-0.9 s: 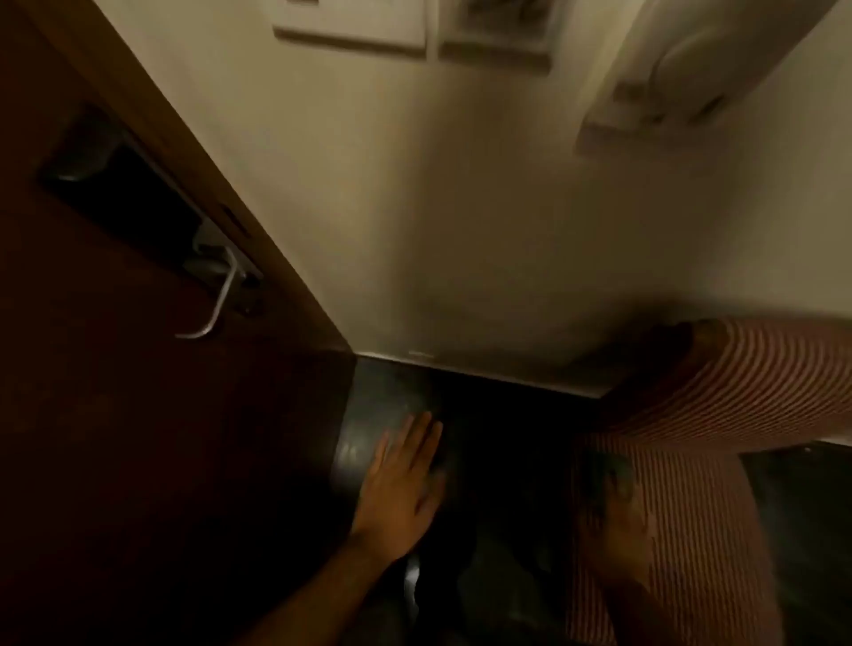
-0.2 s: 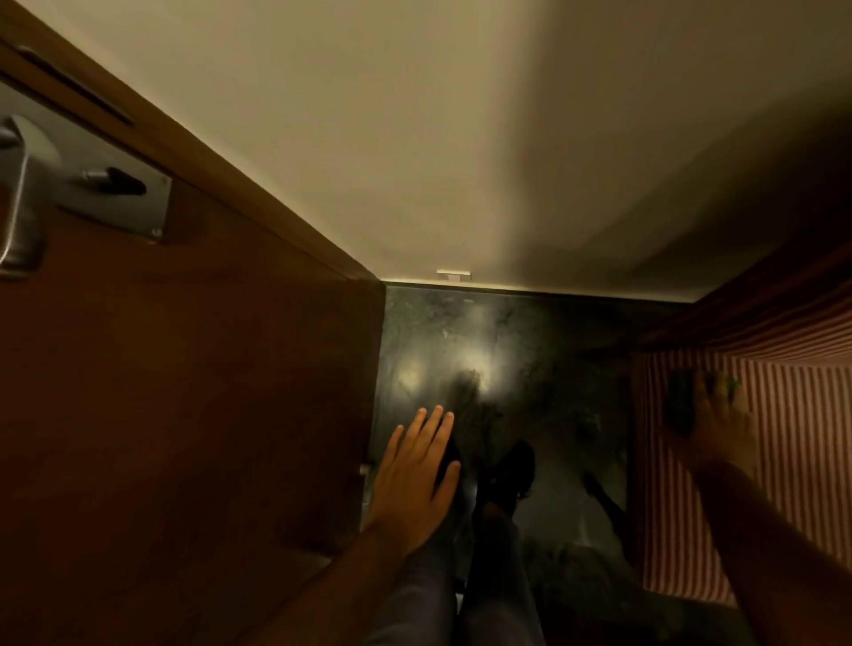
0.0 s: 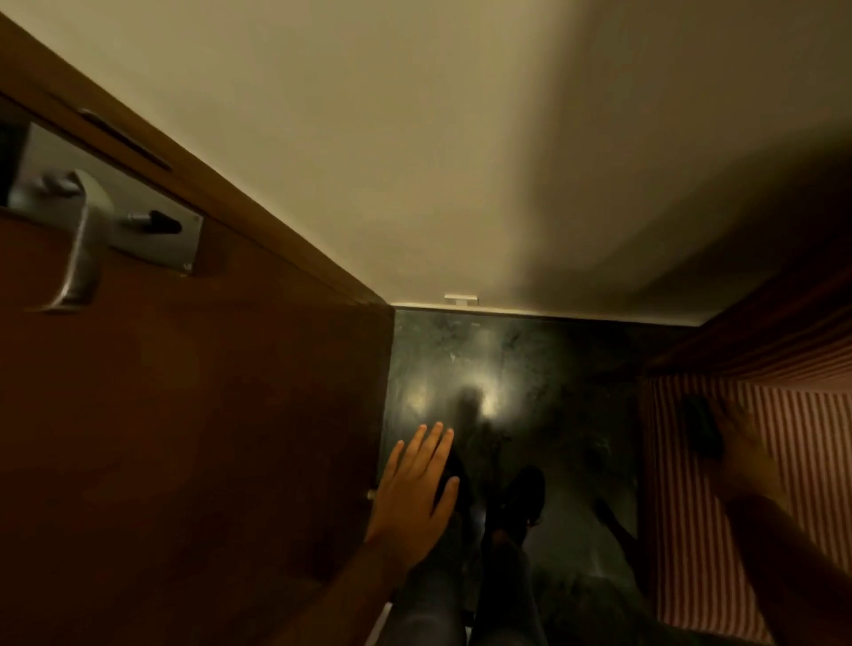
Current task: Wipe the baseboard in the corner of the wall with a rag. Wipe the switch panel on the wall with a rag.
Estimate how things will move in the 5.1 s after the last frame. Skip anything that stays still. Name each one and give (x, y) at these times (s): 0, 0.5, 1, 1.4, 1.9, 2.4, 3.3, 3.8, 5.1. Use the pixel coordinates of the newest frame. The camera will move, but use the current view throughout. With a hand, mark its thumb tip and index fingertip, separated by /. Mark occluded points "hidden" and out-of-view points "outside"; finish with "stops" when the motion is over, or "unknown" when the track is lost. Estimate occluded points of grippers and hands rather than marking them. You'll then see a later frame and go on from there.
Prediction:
green cleaning rag: (703, 424) (594, 319) hidden outside hidden outside outside hidden hidden
left hand: (453, 475)/(448, 426) (352, 250)/(303, 153) unknown
right hand: (705, 458)/(716, 403) (598, 349)/(607, 255) unknown

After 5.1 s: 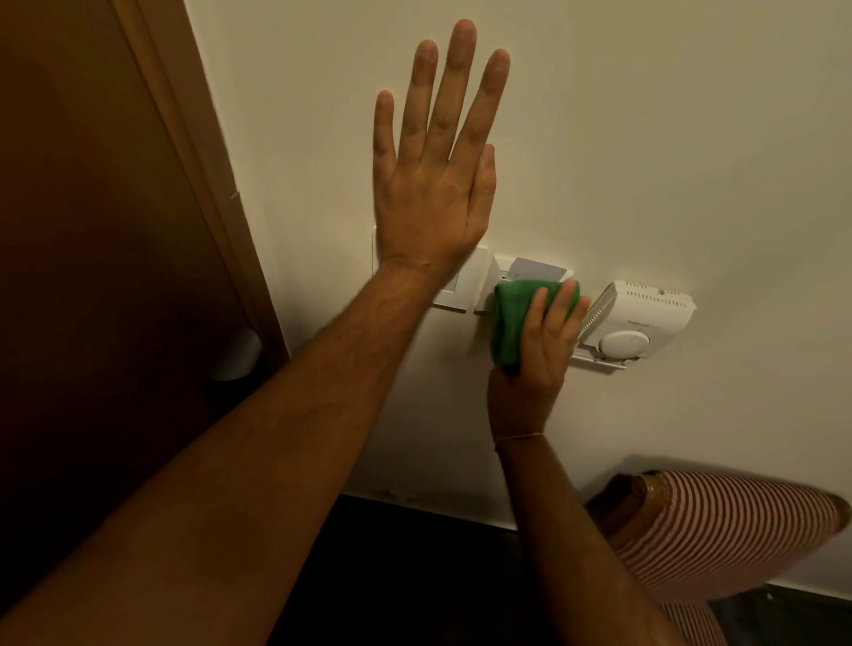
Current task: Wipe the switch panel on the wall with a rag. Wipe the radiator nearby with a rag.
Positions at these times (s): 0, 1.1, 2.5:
green cleaning rag: (527, 320) (514, 373) (616, 613)
left hand: (474, 141)/(472, 57) (469, 154)/(466, 55) outside/(450, 623)
right hand: (520, 322)/(549, 290) (520, 394)/(529, 342) (615, 644)/(631, 599)

